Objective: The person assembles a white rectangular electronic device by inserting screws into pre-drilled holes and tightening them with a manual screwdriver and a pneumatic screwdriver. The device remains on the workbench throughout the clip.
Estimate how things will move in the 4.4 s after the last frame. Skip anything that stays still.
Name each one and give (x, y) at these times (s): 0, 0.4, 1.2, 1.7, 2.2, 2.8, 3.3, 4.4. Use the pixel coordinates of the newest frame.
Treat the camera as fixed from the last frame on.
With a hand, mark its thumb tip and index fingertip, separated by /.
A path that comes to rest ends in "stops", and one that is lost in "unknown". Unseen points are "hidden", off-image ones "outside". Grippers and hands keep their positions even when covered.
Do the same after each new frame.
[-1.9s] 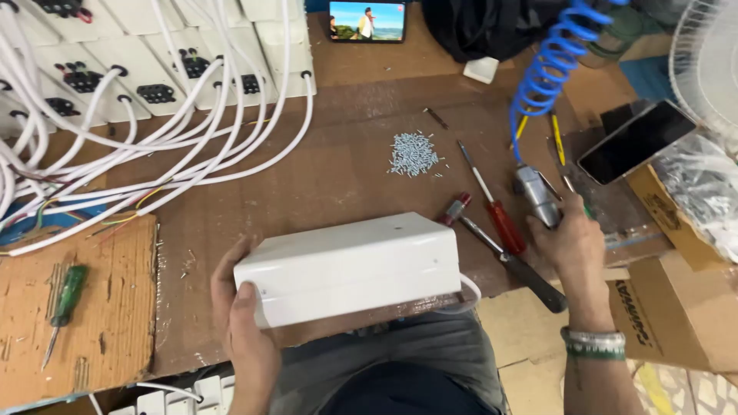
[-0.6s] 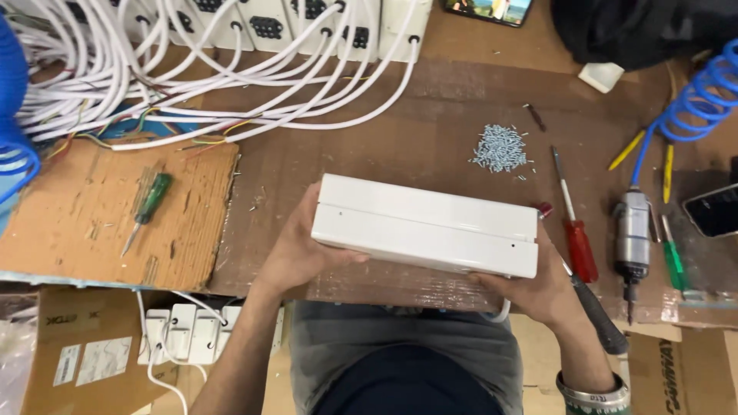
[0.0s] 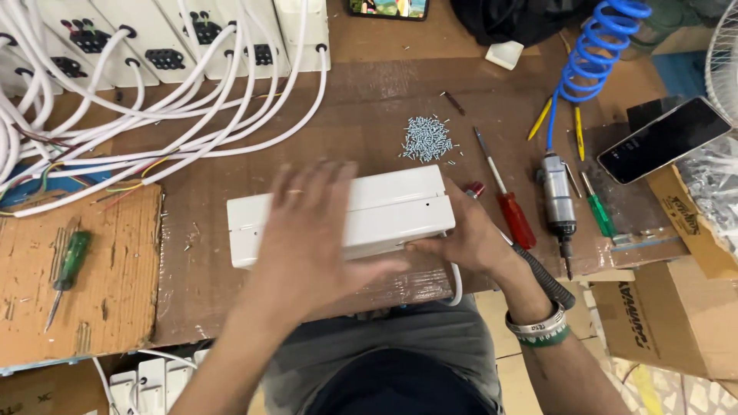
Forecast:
white rectangular device: (340, 217) (336, 220) (335, 218) (340, 225) (333, 224) (332, 226) (335, 223) (308, 226)
red-tipped mallet with black grip: (517, 249) (517, 249) (517, 249) (494, 244) (458, 318) (458, 327) (437, 304) (299, 324)
left hand: (407, 267)/(349, 162) (415, 242)/(355, 181) (408, 236)/(336, 181) (436, 234)/(372, 180) (422, 233)/(368, 179) (423, 237)/(369, 178) (365, 231)/(314, 181) (168, 238)/(223, 205)
right hand: (414, 252)/(420, 180) (448, 191)/(419, 167) (443, 180)/(419, 163) (491, 246)/(492, 219) (457, 318)/(444, 338) (445, 319)/(437, 328) (433, 312)/(427, 336) (300, 336)/(283, 337)

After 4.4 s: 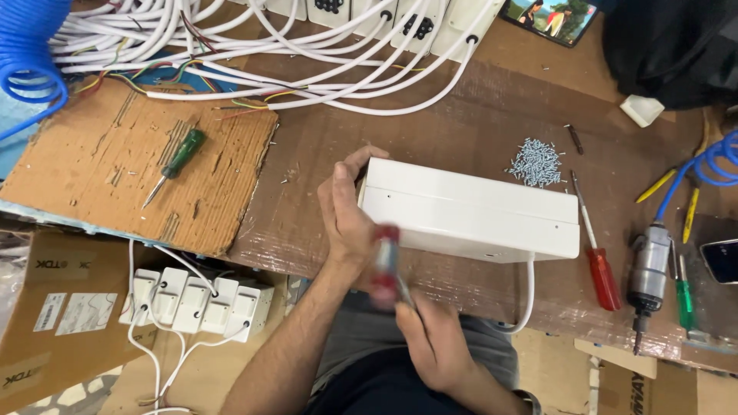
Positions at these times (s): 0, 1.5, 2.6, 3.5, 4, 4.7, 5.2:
white rectangular device: (468, 211) (478, 211) (493, 226) (477, 224) stops
red-tipped mallet with black grip: (405, 297) (415, 298) (625, 343) (700, 293) (698, 295) (715, 324) (713, 321)
left hand: (341, 170)/(385, 159) (339, 175)/(378, 159) (552, 218)/(520, 207) (573, 282)/(536, 197) stops
right hand: (402, 310)/(381, 303) (401, 309)/(378, 303) (546, 333)/(530, 357) (596, 286)/(561, 314) (590, 287)/(561, 313) (602, 313)/(618, 292) (580, 223)/(580, 206)

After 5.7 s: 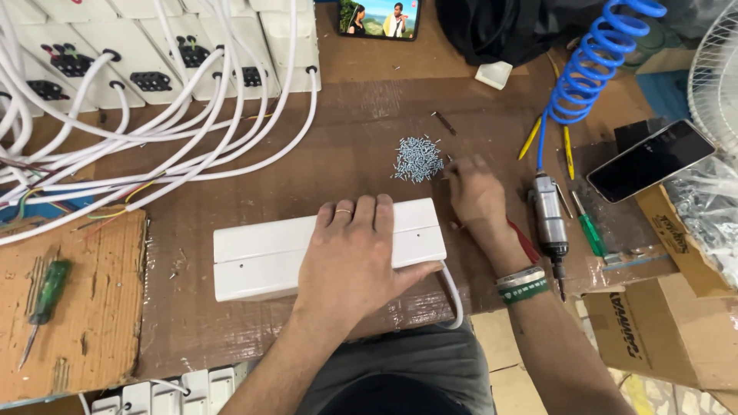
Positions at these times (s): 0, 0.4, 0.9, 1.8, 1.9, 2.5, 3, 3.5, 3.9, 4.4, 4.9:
small silver screw: hidden (461, 186) (411, 232) (408, 232) (408, 232) (407, 232) (412, 231) (409, 232) (411, 228) (418, 231) (418, 231)
left hand: (442, 261)/(375, 202) (437, 259)/(374, 205) (428, 264)/(376, 210) (426, 266)/(375, 216) (429, 264)/(376, 216) (429, 263)/(376, 218) (428, 266)/(376, 219) (431, 263)/(379, 214) (421, 262)/(377, 207) (436, 257)/(373, 205) (439, 262)/(377, 198)
right hand: (453, 177)/(451, 170) (469, 188)/(462, 177) (426, 240)/(418, 233) (432, 244)/(414, 237) (423, 240)/(417, 234) (437, 247)/(413, 234) (427, 244)/(417, 232) (432, 243)/(418, 236) (423, 236)/(424, 231) outside (390, 398)/(388, 365)

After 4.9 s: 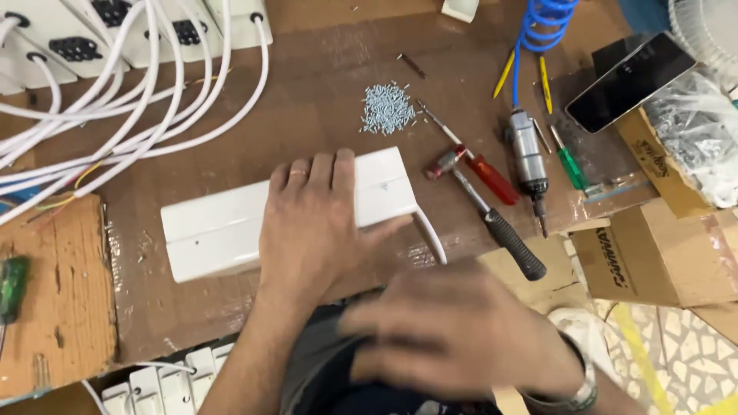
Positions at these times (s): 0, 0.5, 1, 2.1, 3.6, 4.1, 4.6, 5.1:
white rectangular device: (288, 214) (288, 217) (289, 222) (290, 219) (277, 226) (275, 225) (290, 220) (290, 220)
red-handled screwdriver: (470, 156) (472, 159) (548, 139) (414, 72) (376, 118) (390, 127) (394, 111) (404, 100)
small silver screw: (384, 186) (384, 186) (384, 186) (372, 189) (394, 175) stops
left hand: (409, 217)/(336, 156) (409, 218)/(338, 159) (409, 221)/(338, 162) (403, 215)/(339, 172) (382, 182)/(378, 184) (375, 186)/(374, 186) (384, 189)/(387, 180) (387, 186)/(389, 178)
right hand: (360, 363)/(353, 330) (492, 194)/(498, 170) (597, 120)/(610, 113) outside/(401, 28) unknown

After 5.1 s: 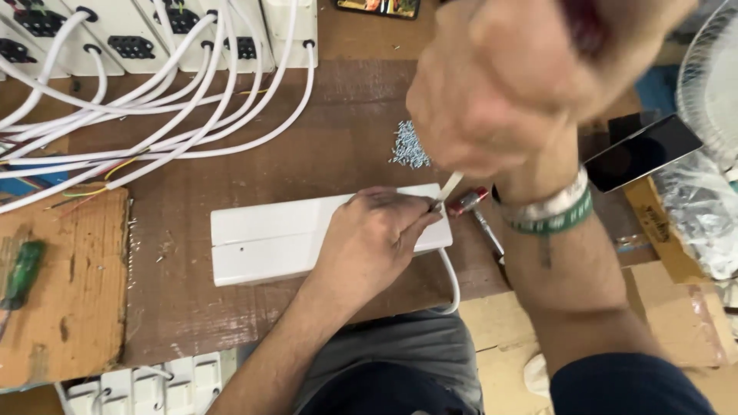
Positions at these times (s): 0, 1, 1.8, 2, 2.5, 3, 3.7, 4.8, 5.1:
red-handled screwdriver: (481, 144) (485, 149) (482, 173) (510, 195) (573, 193) (603, 193) (509, 181) (532, 189) (532, 189)
small silver screw: (435, 207) (435, 208) (440, 216) (442, 218) (428, 223) (417, 228) stops
small silver screw: hidden hidden hidden hidden hidden hidden hidden (439, 252) (444, 269)
left hand: (430, 216)/(432, 209) (429, 226)/(432, 215) (419, 236)/(422, 231) (426, 237)/(435, 227) (422, 230)/(430, 220) (412, 235)/(432, 205) (417, 231)/(435, 211) (440, 251)/(452, 244) (437, 285)/(445, 273)
right hand: (592, 67)/(599, 79) (594, 9)/(556, 100) (436, 72)/(443, 96) unknown

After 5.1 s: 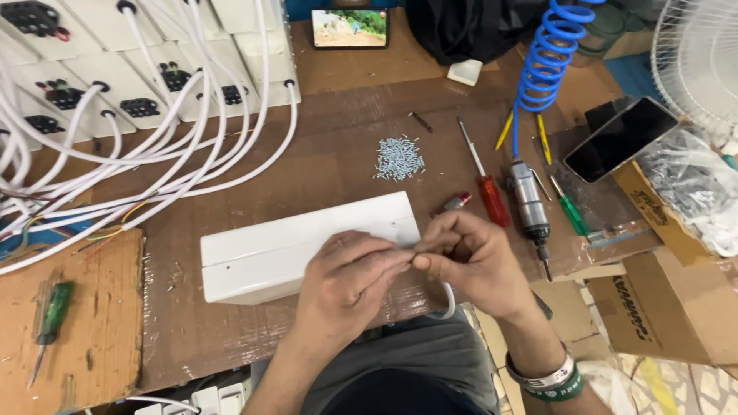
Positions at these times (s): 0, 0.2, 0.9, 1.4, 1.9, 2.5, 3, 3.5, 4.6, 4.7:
red-handled screwdriver: (483, 175) (483, 175) (448, 146) (333, 280) (323, 282) (332, 270) (192, 318) (552, 156) (346, 227) (346, 227)
small silver screw: (412, 256) (385, 264) (172, 311) (173, 315) (174, 313) (191, 316) (193, 310) (198, 312) (251, 332) (253, 305)
left hand: (404, 270)/(409, 257) (380, 278)/(381, 261) (172, 327)/(164, 315) (170, 332)/(160, 312) (171, 326)/(167, 309) (195, 330)/(177, 311) (204, 332)/(183, 315) (203, 329)/(192, 313) (245, 345)/(219, 305) (229, 336)/(177, 302)
right hand: (419, 267)/(425, 247) (440, 245)/(441, 237) (497, 198)/(478, 162) (409, 278)/(385, 249) (400, 281)/(376, 250) (417, 225)/(417, 193) (290, 195)/(294, 226) (644, 148)/(611, 145) (270, 338)/(251, 329) (266, 310)/(253, 306)

